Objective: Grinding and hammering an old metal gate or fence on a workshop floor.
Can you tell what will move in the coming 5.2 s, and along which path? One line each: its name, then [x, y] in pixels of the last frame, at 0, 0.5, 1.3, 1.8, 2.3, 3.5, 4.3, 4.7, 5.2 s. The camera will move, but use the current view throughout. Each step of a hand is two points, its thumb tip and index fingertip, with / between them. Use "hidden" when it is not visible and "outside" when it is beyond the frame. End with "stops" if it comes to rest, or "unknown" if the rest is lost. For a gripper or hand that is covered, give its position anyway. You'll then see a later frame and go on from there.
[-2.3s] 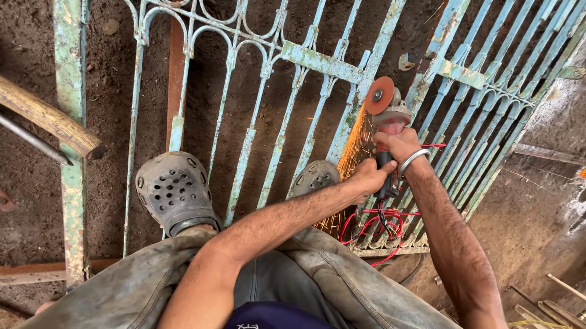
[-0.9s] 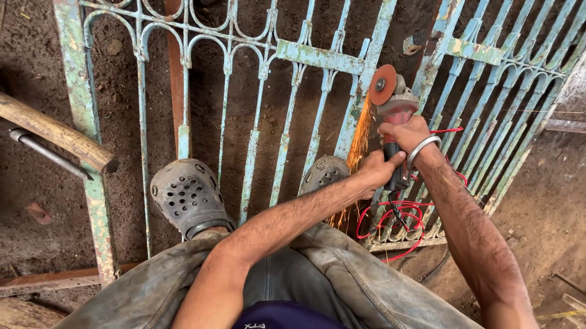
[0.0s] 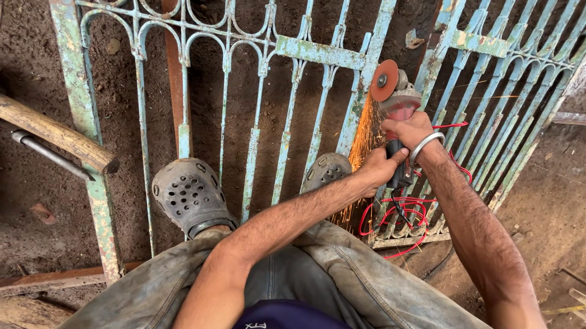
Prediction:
red angle grinder: [398, 116] [399, 117] [410, 102] [408, 102] [408, 102] [405, 106] stops
left hand: [407, 151]/[401, 163] [408, 151]/[400, 163] [417, 139]/[411, 153] [415, 138]/[405, 153] [415, 138]/[409, 151] [415, 140]/[407, 157] stops
right hand: [385, 126]/[391, 130] [385, 127]/[391, 129] [395, 112]/[399, 114] [392, 112]/[396, 113] [392, 112]/[395, 112] [391, 117]/[398, 120] stops

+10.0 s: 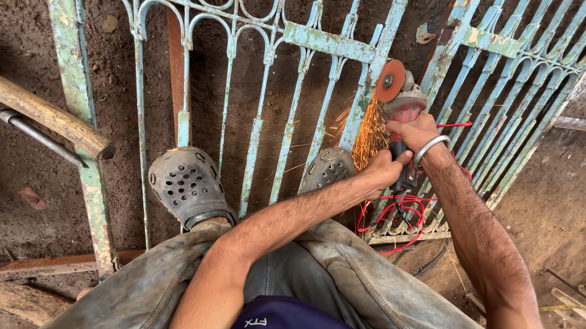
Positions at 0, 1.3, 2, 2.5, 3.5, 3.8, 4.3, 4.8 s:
red angle grinder: [403, 117] [383, 115] [362, 122] [357, 122] [355, 123] stops
left hand: [412, 152]/[404, 166] [382, 149]/[372, 147] [363, 162]/[357, 152] [353, 163]/[351, 159] [354, 161]/[353, 157] [353, 165]/[351, 160] stops
right hand: [389, 128]/[395, 129] [373, 117]/[377, 123] [358, 128]/[372, 122] [357, 131]/[372, 126] [350, 134]/[365, 126] [350, 134]/[359, 125] stops

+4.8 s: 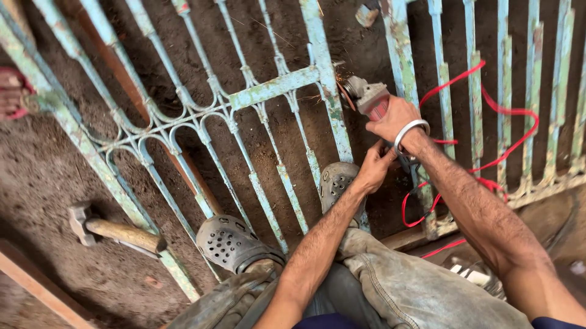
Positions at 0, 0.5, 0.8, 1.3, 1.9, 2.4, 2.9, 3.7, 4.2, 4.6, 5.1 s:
red angle grinder: [379, 111] [376, 110] [371, 110] [371, 108] [370, 109] [366, 105] [364, 110] [355, 111] [345, 114] [365, 118] [375, 121]
left hand: [399, 147]/[401, 143] [390, 150]/[391, 145] [387, 152]/[388, 145] [385, 150]/[386, 143] [386, 151]/[386, 144] [382, 151]/[381, 143] [380, 153]/[379, 146] [370, 155]/[372, 144] [360, 159]/[363, 152] [383, 160]/[383, 149] [395, 162]/[396, 154]
right hand: [369, 125]/[382, 108] [372, 123]/[384, 105] [369, 124]/[386, 109] [369, 123]/[386, 107] [368, 124]/[385, 109] [368, 120]/[383, 105] [367, 124]/[379, 113] [363, 126]/[371, 113] [357, 133]/[362, 118] [362, 137]/[377, 124] [364, 141]/[378, 123]

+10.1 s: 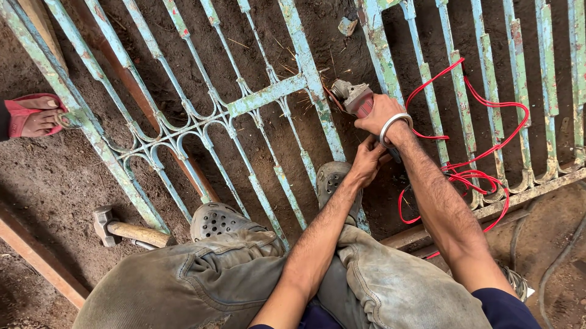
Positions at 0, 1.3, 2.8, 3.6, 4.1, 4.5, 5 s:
left hand: [387, 139]/[390, 134] [387, 140]/[388, 134] [387, 140]/[389, 135] [388, 140]/[390, 135] [390, 141]/[392, 137] [390, 149]/[393, 144] [373, 159]/[372, 154]

